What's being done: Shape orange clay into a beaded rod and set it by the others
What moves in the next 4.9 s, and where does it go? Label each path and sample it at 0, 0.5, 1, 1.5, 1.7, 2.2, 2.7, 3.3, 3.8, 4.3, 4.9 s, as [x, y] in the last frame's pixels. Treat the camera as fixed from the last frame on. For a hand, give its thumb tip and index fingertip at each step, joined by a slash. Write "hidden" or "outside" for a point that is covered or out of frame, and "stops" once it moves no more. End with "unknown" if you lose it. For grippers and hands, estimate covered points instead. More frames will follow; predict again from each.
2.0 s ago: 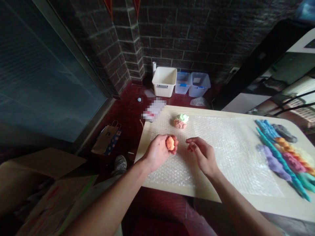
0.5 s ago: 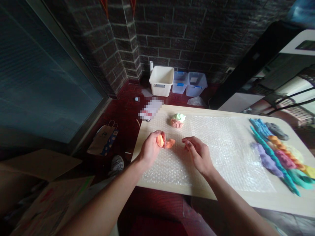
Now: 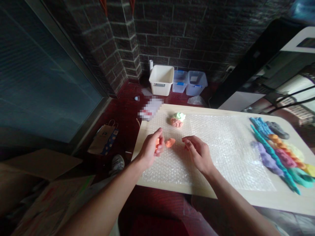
orange clay piece: [157, 144] [154, 139] [157, 141] [162, 144] [164, 147] [163, 148] [163, 147] stops
orange clay piece: [170, 143] [170, 143] [171, 141] [174, 142] [177, 145] [177, 145] [179, 146] [176, 146] stops
left hand: [165, 129]/[161, 143] [159, 125]/[154, 143] [168, 138]/[165, 139] [173, 144]/[175, 140] [174, 147]/[179, 143] [177, 149]/[177, 142] [179, 151]/[177, 138] [177, 148]/[176, 145] stops
right hand: [186, 140]/[182, 142] [180, 144]/[179, 139] [170, 145]/[169, 139] [176, 149]/[174, 140] [177, 150]/[175, 143] [179, 151]/[176, 145] [179, 151]/[178, 144] [178, 153]/[177, 145] [178, 150]/[175, 144] [179, 152]/[177, 140] [178, 151]/[176, 143]

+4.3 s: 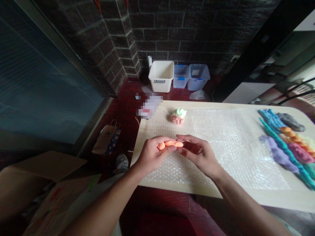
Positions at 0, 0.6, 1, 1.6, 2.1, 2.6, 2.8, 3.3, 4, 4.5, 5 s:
orange clay piece: [161, 146] [160, 145] [162, 146] [162, 144] [163, 143] [170, 148] [169, 148] [166, 147] [162, 146] [155, 136] [158, 142]
orange clay piece: [174, 144] [175, 144] [177, 145] [178, 143] [182, 137] [197, 141] [193, 143] [181, 147] [172, 150] stops
left hand: [177, 147]/[177, 141] [177, 145]/[176, 142] [180, 148]/[178, 141] [178, 146]/[176, 139] [172, 143]/[172, 135] [177, 146]/[177, 139] [182, 147]/[178, 149] [186, 150]/[185, 155] [167, 129]/[168, 144] [154, 118]/[151, 142] [155, 118]/[155, 139]
right hand: [179, 151]/[176, 138] [178, 150]/[176, 141] [179, 151]/[179, 145] [178, 150]/[178, 143] [184, 141]/[183, 140] [194, 131]/[194, 143] [196, 127]/[197, 146] [183, 143]/[173, 132] [196, 135]/[187, 133] [193, 137]/[184, 136] [189, 140]/[181, 139]

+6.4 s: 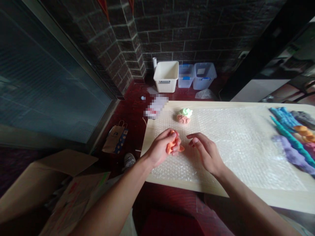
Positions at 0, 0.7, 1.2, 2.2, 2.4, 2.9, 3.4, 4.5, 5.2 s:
orange clay piece: [170, 146] hidden hidden hidden hidden [167, 138] [178, 145] [185, 151] [191, 141]
left hand: [179, 133]/[177, 137] [179, 138]/[182, 149] [170, 134]/[170, 155] [171, 132]/[168, 152] [167, 128]/[165, 148] [165, 125]/[166, 149] [183, 138]/[186, 139] [189, 143]/[193, 152] [195, 148]/[194, 149]
right hand: [194, 138]/[187, 139] [196, 137]/[189, 137] [195, 137]/[189, 138] [195, 136]/[189, 138] [197, 137]/[190, 138] [196, 137]/[189, 138] [197, 136]/[187, 135] [192, 142]/[190, 139] [197, 139]/[194, 132]

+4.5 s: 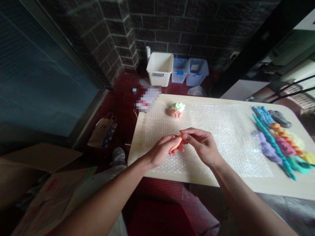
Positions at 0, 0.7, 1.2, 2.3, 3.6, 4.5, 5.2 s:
orange clay piece: [176, 145] [183, 135] [183, 133] [179, 135] [175, 135] [181, 134] [205, 134]
left hand: [181, 137]/[184, 145] [186, 142]/[185, 142] [178, 137]/[179, 134] [180, 139]/[178, 132] [180, 138]/[178, 133] [181, 136]/[179, 133] [171, 133]/[172, 135]
right hand: [184, 136]/[182, 132] [189, 132]/[186, 126] [188, 135]/[186, 128] [187, 137]/[187, 130] [186, 137]/[186, 134] [184, 134]/[181, 132] [200, 124]/[207, 140]

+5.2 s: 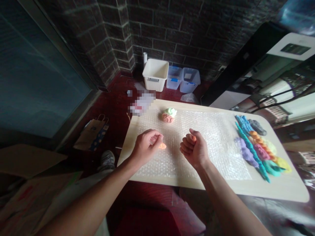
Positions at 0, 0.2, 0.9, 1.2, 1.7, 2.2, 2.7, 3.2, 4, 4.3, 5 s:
orange clay piece: [193, 138] [190, 138] [181, 138] [177, 138] [170, 145] stops
orange clay piece: [162, 146] [160, 145] hidden hidden hidden [166, 141] [179, 141] hidden hidden [187, 132] [186, 133]
left hand: [162, 136]/[163, 139] [165, 145]/[167, 140] [165, 138]/[152, 150] [159, 131]/[150, 145] [158, 128]/[147, 144] [157, 129]/[171, 135] [139, 125]/[153, 126] [152, 128]/[159, 135] [156, 130]/[163, 138] stops
right hand: [189, 129]/[195, 144] [185, 132]/[193, 143] [185, 132]/[182, 131] [179, 137]/[182, 129] [182, 133]/[180, 131] [158, 146]/[166, 129] [176, 137]/[175, 140] [182, 127]/[190, 138] [186, 123]/[195, 136] [187, 122]/[187, 133] [186, 125]/[194, 136]

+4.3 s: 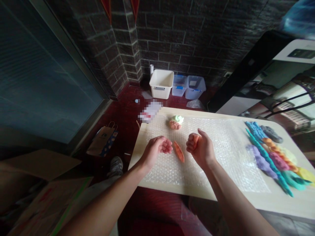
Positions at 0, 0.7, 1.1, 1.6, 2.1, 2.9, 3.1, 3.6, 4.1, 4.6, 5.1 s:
orange clay piece: [195, 139] [194, 140] [193, 141] [186, 142] [178, 143] [158, 140] [159, 140] [156, 143] [156, 139] [168, 153] hidden
left hand: [165, 137]/[171, 145] [166, 138]/[172, 146] [167, 139]/[172, 147] [168, 140]/[173, 148] [168, 137]/[172, 136] [160, 129]/[156, 146] [162, 128]/[157, 145] [161, 134]/[156, 146] [161, 132]/[153, 145] [172, 137]/[175, 148] [168, 132]/[160, 148]
right hand: [194, 130]/[195, 140] [194, 132]/[203, 144] [195, 128]/[192, 139] [192, 135]/[200, 145] [189, 131]/[177, 141] [199, 132]/[187, 133] [193, 133]/[182, 136] [191, 133]/[181, 136] [176, 141]/[178, 143] [177, 140]/[172, 142] [187, 135]/[179, 138]

